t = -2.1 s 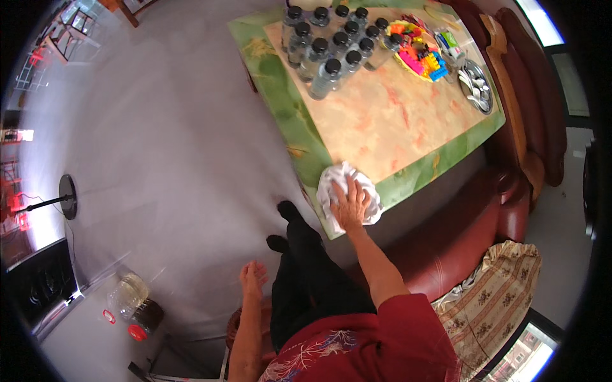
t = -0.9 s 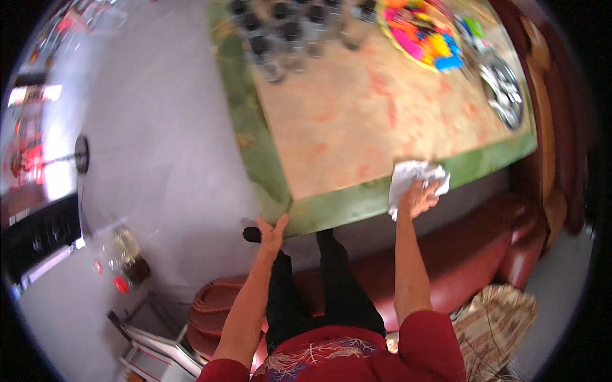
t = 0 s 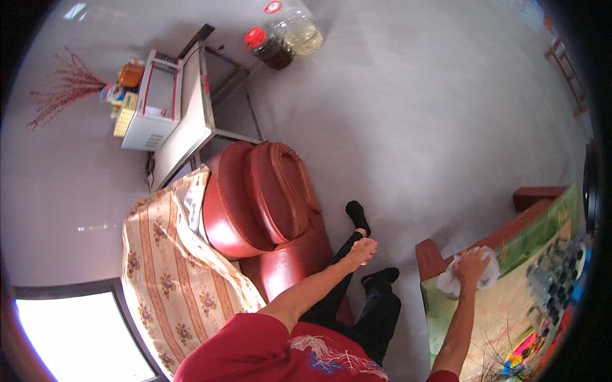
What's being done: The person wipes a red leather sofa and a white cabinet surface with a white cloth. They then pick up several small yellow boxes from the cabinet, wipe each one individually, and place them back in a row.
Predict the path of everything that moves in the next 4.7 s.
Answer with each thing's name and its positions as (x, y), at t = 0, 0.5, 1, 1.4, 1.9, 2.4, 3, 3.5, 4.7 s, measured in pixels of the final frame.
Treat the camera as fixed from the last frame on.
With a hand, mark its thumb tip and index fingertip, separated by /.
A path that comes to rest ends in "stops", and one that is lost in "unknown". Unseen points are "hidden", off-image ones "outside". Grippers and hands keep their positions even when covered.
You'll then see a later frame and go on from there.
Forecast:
white cloth: (469, 271) (442, 293) (411, 202) (306, 137) (206, 198) (206, 192) (201, 180) (221, 171) (221, 180)
floral striped sofa cover: (177, 282) (177, 282) (166, 265) (173, 278) (164, 269) (159, 257) (160, 252) stops
left hand: (376, 243)/(375, 245) (265, 198)/(250, 191) (219, 193)/(208, 193) (200, 225)/(200, 228) (200, 226)/(195, 237) (201, 222)/(193, 233) (200, 225)/(193, 235) stops
right hand: (459, 264)/(466, 255) (439, 283)/(438, 277) (411, 181)/(407, 181) (298, 125)/(305, 120) (208, 207)/(203, 207) (209, 203)/(201, 200) (198, 182)/(196, 179) (224, 181)/(214, 174) (224, 191)/(218, 183)

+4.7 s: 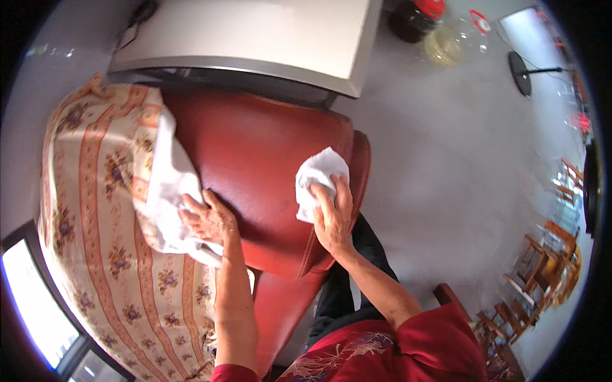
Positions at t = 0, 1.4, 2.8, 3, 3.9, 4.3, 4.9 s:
white cloth: (320, 181) (292, 266) (352, 141) (348, 132) (325, 257) (337, 228) (363, 151)
left hand: (206, 192)/(184, 199) (187, 191)/(162, 185) (256, 168)/(233, 154) (254, 170)/(232, 155) (249, 153)/(226, 140) (265, 170)/(240, 154) (273, 178)/(249, 161)
right hand: (316, 203)/(316, 187) (288, 281)/(277, 271) (353, 139)/(351, 132) (350, 131)/(349, 129) (332, 246)/(332, 238) (329, 231)/(332, 221) (356, 144)/(357, 136)

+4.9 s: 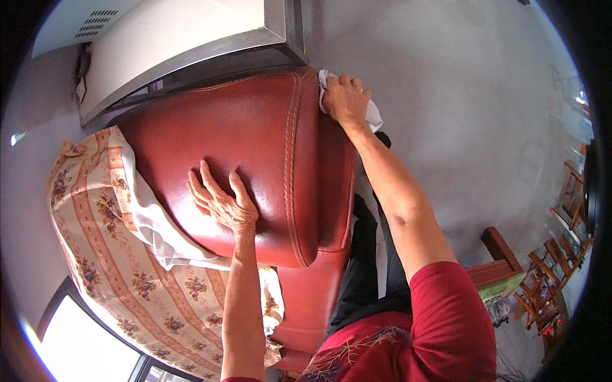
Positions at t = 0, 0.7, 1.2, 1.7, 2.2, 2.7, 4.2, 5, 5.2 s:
white cloth: (344, 100) (330, 245) (322, 220) (303, 115) (331, 99) (321, 136) (341, 237) (354, 255) (275, 224)
floral striped sofa cover: (143, 267) (143, 267) (143, 267) (143, 267) (143, 267) (143, 267) (219, 302) (164, 253) (164, 253)
left hand: (232, 172)/(202, 163) (223, 164)/(194, 156) (224, 167)/(195, 160) (228, 176)/(201, 167) (234, 182)/(206, 169) (236, 169)/(204, 162) (275, 270)/(278, 262) (295, 266)/(294, 262) (273, 259)/(263, 256)
right hand: (333, 95)/(332, 85) (333, 256)/(327, 251) (322, 242)/(330, 218) (295, 137)/(306, 110) (306, 60)/(310, 62) (313, 146)/(324, 123) (341, 253)/(335, 246) (358, 254)/(345, 249) (292, 228)/(269, 222)

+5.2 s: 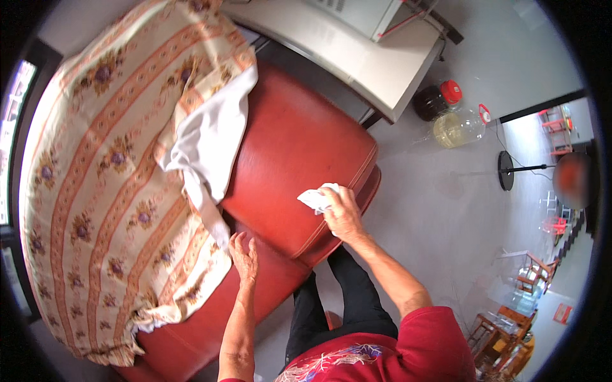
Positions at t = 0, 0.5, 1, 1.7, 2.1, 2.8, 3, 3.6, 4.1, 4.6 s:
white cloth: (320, 199) (344, 154) (370, 93) (377, 72) (371, 100) (319, 28) (319, 47) (357, 95) (296, 41) (285, 7)
left hand: (254, 241)/(244, 234) (306, 162)/(288, 148) (314, 137)/(292, 123) (318, 137)/(297, 123) (320, 137)/(298, 123) (322, 144)/(299, 130) unknown
right hand: (327, 209)/(322, 193) (347, 161)/(343, 147) (371, 107)/(368, 88) (377, 83)/(377, 68) (376, 116)/(368, 96) (313, 36)/(310, 24) (321, 56)/(313, 45) (365, 109)/(352, 93) (300, 49)/(289, 37) (281, 15)/(281, 3)

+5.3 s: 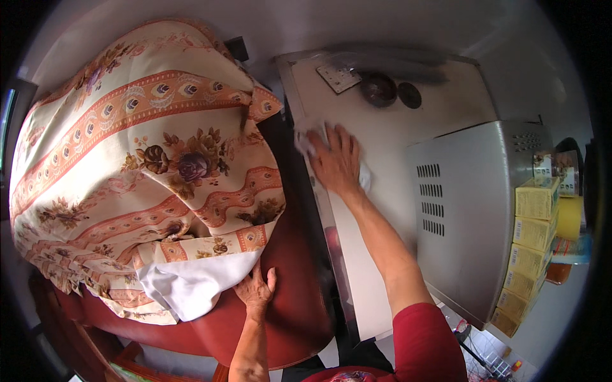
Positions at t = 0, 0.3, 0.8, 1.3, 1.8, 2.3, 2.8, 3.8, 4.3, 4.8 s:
white cloth: (325, 151) (318, 123) (341, 237) (391, 258) (387, 160) (338, 207) (363, 314) (469, 253) (458, 255) (399, 311)
left hand: (271, 269)/(255, 254) (272, 271)/(254, 254) (266, 264)/(250, 247) (268, 263)/(252, 246) (266, 266)/(249, 250) (264, 263)/(248, 247) (258, 251)/(242, 234) (377, 277)/(357, 266) (379, 276)/(357, 264) (388, 273)/(362, 260)
right hand: (316, 157)/(314, 135) (302, 118)/(298, 98) (333, 255)/(330, 238) (375, 268)/(394, 251) (371, 164)/(384, 146) (324, 222)/(326, 200) (347, 324)/(353, 313) (462, 254)/(472, 244) (453, 249)/(462, 241) (392, 316)/(398, 308)

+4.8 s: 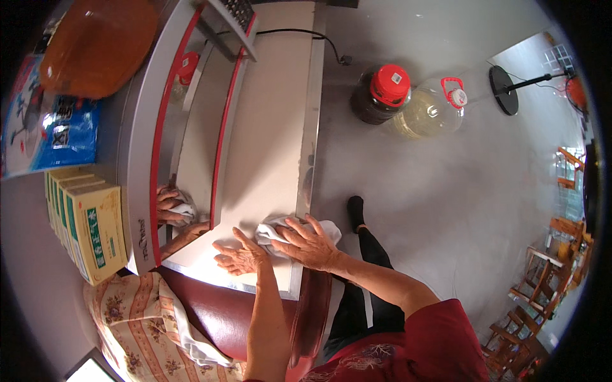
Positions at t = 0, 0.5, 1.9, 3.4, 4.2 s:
white cloth: (289, 233) (318, 67) (273, 159) (277, 164) (272, 170)
left hand: (235, 228)/(214, 245) (238, 233)/(213, 251) (241, 232)/(217, 251) (269, 250)/(233, 243) (266, 256)/(230, 249)
right hand: (285, 247)/(276, 238) (311, 90)/(325, 69) (264, 173)/(250, 153) (293, 177)/(273, 160) (278, 182)/(267, 167)

